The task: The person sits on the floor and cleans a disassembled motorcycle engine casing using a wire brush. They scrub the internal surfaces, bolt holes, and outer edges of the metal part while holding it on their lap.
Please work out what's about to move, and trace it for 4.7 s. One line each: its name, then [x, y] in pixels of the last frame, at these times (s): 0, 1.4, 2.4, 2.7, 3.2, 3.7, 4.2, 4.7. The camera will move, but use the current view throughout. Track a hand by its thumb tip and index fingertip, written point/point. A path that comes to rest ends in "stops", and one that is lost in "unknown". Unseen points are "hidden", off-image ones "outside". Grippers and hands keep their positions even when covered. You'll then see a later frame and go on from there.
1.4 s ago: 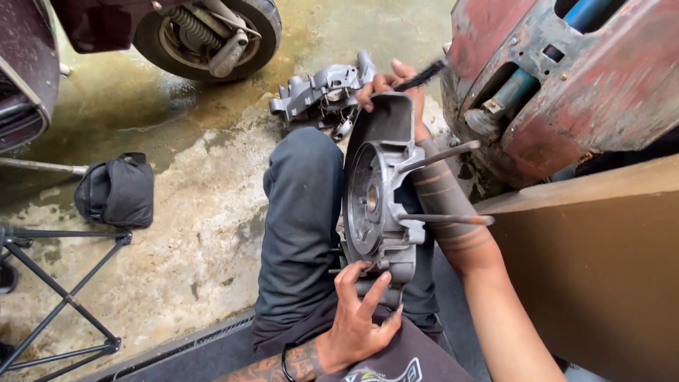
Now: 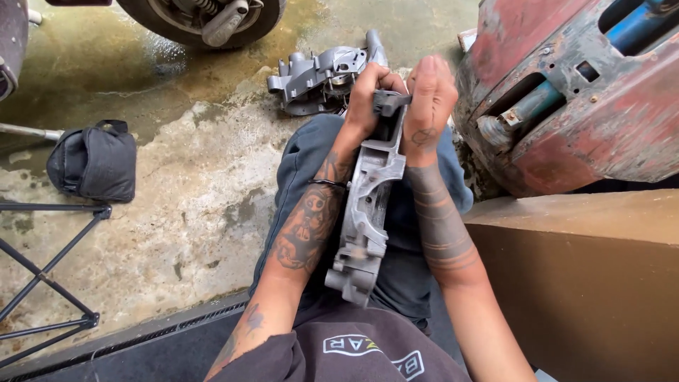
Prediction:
small dark wire brush: hidden [449, 145] [453, 131] [461, 128] [465, 135] [462, 147] [494, 127] [465, 148]
left hand: [384, 68]/[401, 95] [382, 83]/[398, 104] [379, 80]/[400, 103] stops
right hand: [432, 61]/[417, 93] [430, 115]/[462, 134] [443, 94]/[476, 120] [449, 90]/[473, 118] [458, 94]/[489, 132] [419, 133]/[449, 143] [499, 108]/[524, 136] [459, 148]/[472, 140]

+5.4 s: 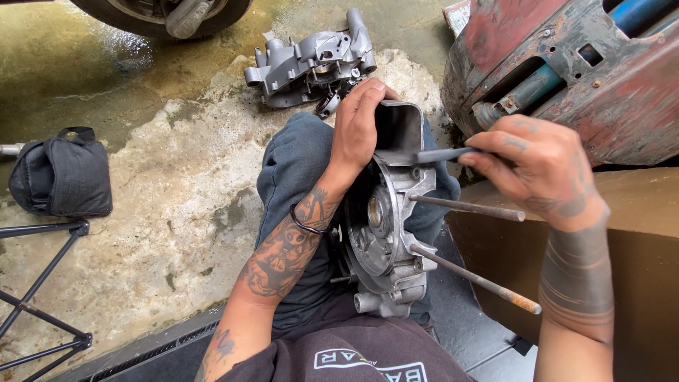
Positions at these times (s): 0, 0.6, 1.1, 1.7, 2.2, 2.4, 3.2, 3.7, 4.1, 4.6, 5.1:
silver engine casing half with two long studs: [389, 210] [388, 211] [387, 211] [388, 211] [389, 210] [389, 210] [397, 180] [399, 175] [401, 181] [398, 186] [398, 186]
small dark wire brush: [469, 154] [464, 138] [468, 105] [433, 99] [487, 111] [450, 102] [483, 87] [469, 101] [486, 121] [467, 126] [457, 130]
left hand: [376, 84]/[396, 107] [376, 86]/[394, 108] [375, 86]/[393, 108] [374, 87]/[387, 104] [375, 86]/[396, 106] [374, 84]/[393, 102] [384, 60]/[402, 80] [384, 58]/[403, 76] [387, 62]/[403, 84] [386, 66]/[401, 87] [390, 64]/[406, 82]
right hand: [464, 155]/[471, 143] [456, 142]/[468, 130] [461, 103]/[474, 95] [428, 99]/[442, 87] [481, 109]/[493, 102] [444, 102]/[461, 93] [485, 84]/[487, 85] [470, 97]/[467, 99] [483, 119]/[488, 118] [463, 131]/[467, 124] [453, 124]/[451, 123]

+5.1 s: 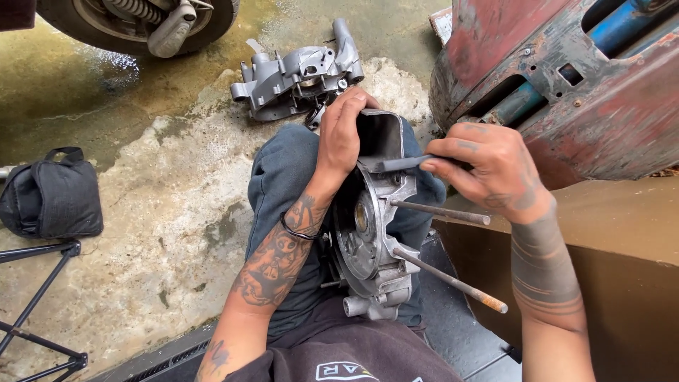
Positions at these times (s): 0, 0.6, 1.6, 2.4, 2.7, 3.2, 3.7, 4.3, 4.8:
small dark wire brush: [430, 161] [406, 164] [469, 152] [441, 148] [445, 105] [452, 92] [431, 120] [428, 105] [437, 74]
right hand: [425, 157]/[424, 154] [402, 168]/[411, 153] [463, 154]/[467, 146] [429, 153]/[432, 142] [434, 107]/[445, 96] [441, 94]/[456, 85] [423, 111]/[439, 112] [411, 96]/[447, 88] [420, 60]/[458, 61]

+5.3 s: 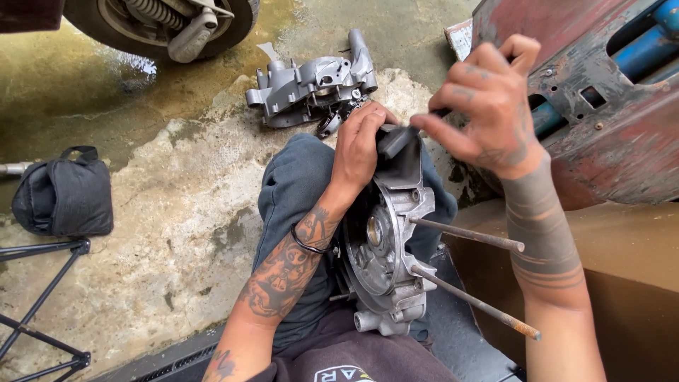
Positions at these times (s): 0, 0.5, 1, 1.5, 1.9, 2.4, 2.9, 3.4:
silver engine casing half with two long studs: [389, 229] [389, 229] [389, 229] [389, 228] [389, 228] [388, 228] [389, 236] [388, 254]
small dark wire brush: [422, 124] [448, 120] [474, 112] [475, 140] [446, 170] [513, 235] [440, 315] [435, 339]
left hand: [379, 113]/[396, 130] [375, 115]/[392, 133] [375, 114]/[392, 135] [376, 112]/[393, 130] [379, 109]/[397, 125] [372, 110]/[390, 131] [377, 116]/[392, 139] [381, 125]/[397, 151]
right hand: [409, 121]/[439, 112] [432, 112]/[460, 106] [466, 104]/[489, 99] [459, 130]/[484, 132] [429, 169]/[446, 163] [516, 236]/[489, 243] [378, 316]/[414, 319] [373, 328]/[420, 337]

